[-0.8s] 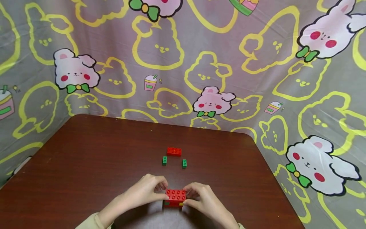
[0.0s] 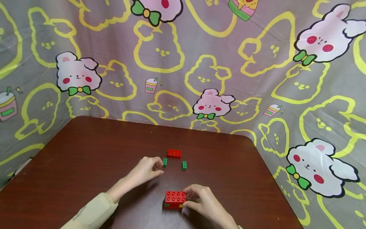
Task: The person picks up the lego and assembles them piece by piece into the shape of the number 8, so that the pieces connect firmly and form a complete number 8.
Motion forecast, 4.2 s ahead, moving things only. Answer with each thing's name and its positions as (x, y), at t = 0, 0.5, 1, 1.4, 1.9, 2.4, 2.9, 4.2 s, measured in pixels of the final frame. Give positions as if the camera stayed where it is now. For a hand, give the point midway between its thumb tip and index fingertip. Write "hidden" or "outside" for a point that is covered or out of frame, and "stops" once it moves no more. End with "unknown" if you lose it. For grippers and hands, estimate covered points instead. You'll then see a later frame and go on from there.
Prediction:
small green lego brick: (165, 162) (165, 162) (165, 162) (165, 162) (165, 162) (165, 162) (164, 162) (166, 175)
left hand: (162, 169) (163, 163) (164, 162) (165, 162) (164, 165) (164, 163) (164, 164) (166, 177)

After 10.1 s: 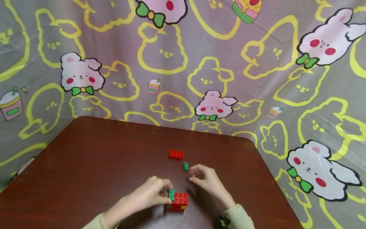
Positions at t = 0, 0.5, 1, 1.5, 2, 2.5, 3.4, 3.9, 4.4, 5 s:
small green lego brick: (186, 166) (186, 166) (186, 166) (186, 167) (186, 167) (187, 167) (188, 171) (188, 175) (187, 178) (188, 181)
right hand: (189, 176) (190, 170) (189, 167) (187, 167) (186, 167) (186, 169) (188, 173) (188, 176) (187, 179) (188, 183)

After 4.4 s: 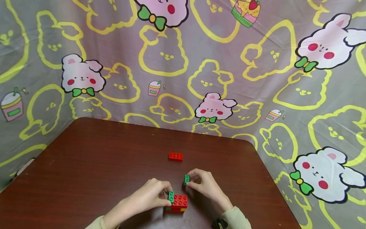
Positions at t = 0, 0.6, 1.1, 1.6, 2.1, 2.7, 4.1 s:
small green lego brick: (187, 179) (188, 183) (189, 185) (189, 187) (188, 190) (186, 194) (186, 196)
right hand: (186, 181) (188, 185) (188, 188) (188, 190) (187, 193) (185, 197) (185, 200)

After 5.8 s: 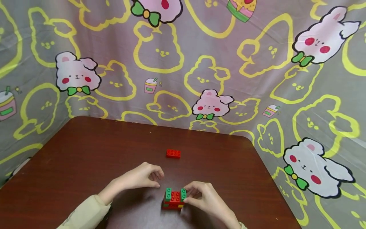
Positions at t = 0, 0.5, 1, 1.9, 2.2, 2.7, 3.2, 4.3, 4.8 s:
red 2x4 lego brick: (173, 153) (173, 153) (173, 153) (174, 153) (174, 153) (174, 153) (173, 153) (174, 160) (174, 164)
left hand: (161, 183) (163, 162) (166, 152) (169, 152) (170, 153) (170, 154) (169, 154) (170, 162) (169, 166)

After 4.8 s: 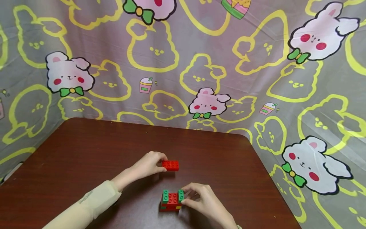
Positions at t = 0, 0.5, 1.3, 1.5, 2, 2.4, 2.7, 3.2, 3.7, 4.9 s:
small green lego brick: (181, 195) (181, 195) (181, 195) (180, 195) (181, 196) (180, 199) (180, 201) stops
red 2x4 lego brick: (170, 165) (171, 170) (171, 174) (172, 176) (174, 183) (175, 188) (176, 191) stops
left hand: (166, 167) (166, 172) (166, 177) (167, 179) (169, 185) (170, 191) (170, 194) stops

